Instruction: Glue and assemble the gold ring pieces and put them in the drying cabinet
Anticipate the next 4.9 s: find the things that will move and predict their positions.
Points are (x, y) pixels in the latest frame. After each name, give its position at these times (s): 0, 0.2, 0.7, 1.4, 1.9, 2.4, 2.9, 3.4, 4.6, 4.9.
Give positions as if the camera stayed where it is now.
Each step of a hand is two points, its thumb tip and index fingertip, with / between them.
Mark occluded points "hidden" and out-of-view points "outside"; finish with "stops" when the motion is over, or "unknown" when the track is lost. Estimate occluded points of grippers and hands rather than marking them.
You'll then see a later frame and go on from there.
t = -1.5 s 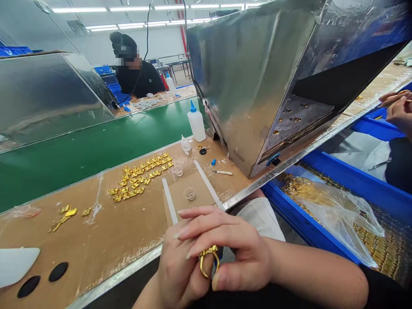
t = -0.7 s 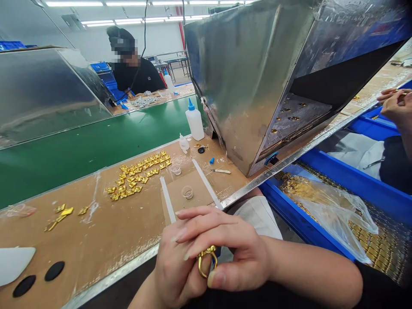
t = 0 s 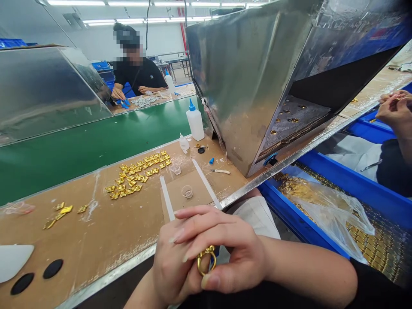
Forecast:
gold ring band: (206, 263) (206, 264) (205, 264) (204, 271) (203, 273) (205, 274) (205, 275) (205, 274) (204, 274) (203, 257)
square gold ring top: (206, 250) (206, 251) (206, 252) (206, 260) (205, 263) (206, 263) (206, 263) (205, 262) (205, 264) (205, 246)
left hand: (213, 266)/(219, 243) (213, 267)/(221, 240) (214, 265)/(217, 244) (215, 272)/(220, 240) (219, 272)/(218, 246) (216, 269)/(217, 248) (212, 260)/(215, 250) (211, 255)/(218, 244) (216, 264)/(219, 246) (209, 258)/(217, 235)
right hand: (201, 299)/(176, 261) (204, 298)/(182, 265) (204, 295)/(173, 263) (198, 304)/(167, 268) (187, 302)/(163, 269) (208, 304)/(176, 275) (207, 304)/(179, 277) (205, 301)/(180, 275) outside/(177, 280) (201, 300)/(181, 263)

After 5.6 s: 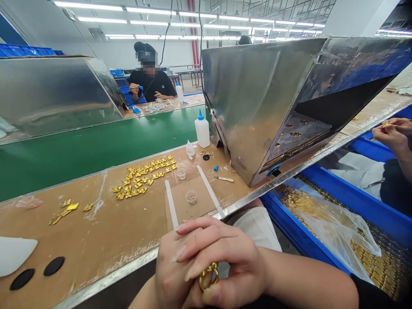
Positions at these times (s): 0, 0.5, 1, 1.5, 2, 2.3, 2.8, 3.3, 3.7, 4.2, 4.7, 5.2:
gold ring band: (209, 278) (211, 269) (211, 279) (209, 275) (209, 277) (208, 275) (210, 250) (213, 229) (214, 216) (205, 224) (197, 237) (198, 230)
square gold ring top: (210, 267) (212, 258) (212, 269) (210, 265) (209, 266) (209, 264) (208, 244) (207, 231) (215, 222) (207, 229) (195, 236) (193, 224)
left hand: (224, 275)/(221, 257) (214, 266)/(217, 257) (214, 278)/(221, 253) (210, 267)/(223, 253) (209, 269)/(224, 253) (208, 269)/(218, 258) (215, 188)/(218, 188) (216, 229)/(207, 255) (203, 241)/(197, 252) (191, 234)/(201, 236) (180, 266)/(199, 252) (189, 245)/(194, 225)
right hand: outside/(178, 279) outside/(190, 271) outside/(189, 284) outside/(189, 279) outside/(187, 285) (206, 308)/(183, 279) unknown

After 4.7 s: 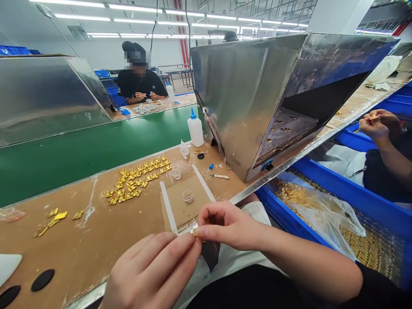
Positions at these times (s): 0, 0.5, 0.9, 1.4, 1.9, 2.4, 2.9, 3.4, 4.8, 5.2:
gold ring band: (195, 233) (195, 226) (199, 228) (199, 230) (199, 229) (202, 229) (201, 230) (204, 225) (201, 223) (200, 223)
square gold ring top: (193, 232) (190, 221) (195, 224) (195, 227) (196, 224) (200, 224) (198, 223) (201, 220) (198, 216) (197, 216)
left hand: (179, 262)/(198, 247) (187, 241)/(192, 221) (191, 242)/(197, 223) (192, 241)/(198, 227) (192, 245)/(195, 225) (192, 243)/(197, 225) (190, 235)/(192, 221) (196, 234)/(198, 216) (195, 223)/(195, 212) (194, 227)/(198, 213)
right hand: (195, 243)/(201, 234) (192, 241)/(196, 239) (200, 236)/(199, 235) (199, 234)/(204, 240) (199, 237)/(202, 240) (200, 237)/(205, 241) (200, 239)/(203, 238) (201, 231)/(204, 231) (203, 220)/(204, 228) (202, 221)/(204, 232)

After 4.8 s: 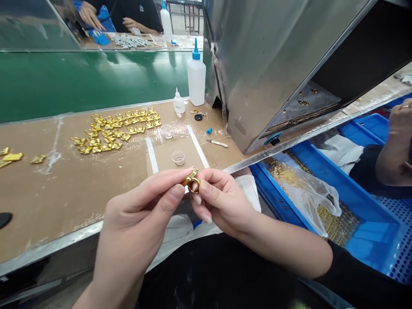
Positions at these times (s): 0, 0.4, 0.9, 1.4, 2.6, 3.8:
gold ring band: (194, 185) (193, 186) (195, 184) (190, 188) hidden (214, 175)
square gold ring top: (191, 177) (190, 177) (193, 176) (188, 181) hidden (167, 196)
left hand: (186, 185)/(188, 172) (184, 189)/(191, 173) (180, 194)/(194, 172) (185, 192)/(191, 181) (196, 184)/(193, 211) (167, 186)/(182, 191)
right hand: (197, 183)/(197, 192) (197, 183)/(196, 197) (201, 177)/(197, 190) (192, 187)/(194, 194) (183, 195)/(196, 204) (218, 168)/(218, 187)

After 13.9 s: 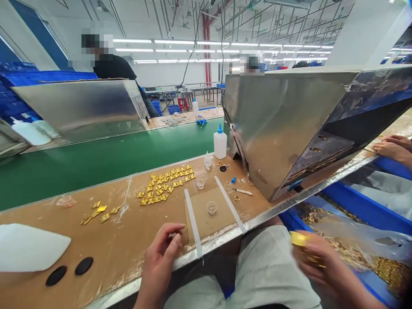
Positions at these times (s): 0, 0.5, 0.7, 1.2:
handful of square gold pieces: hidden (151, 231) (159, 235) (166, 229)
left hand: (176, 233)/(180, 229) (149, 248)/(148, 232) (152, 243)/(151, 229) (159, 225)/(150, 230)

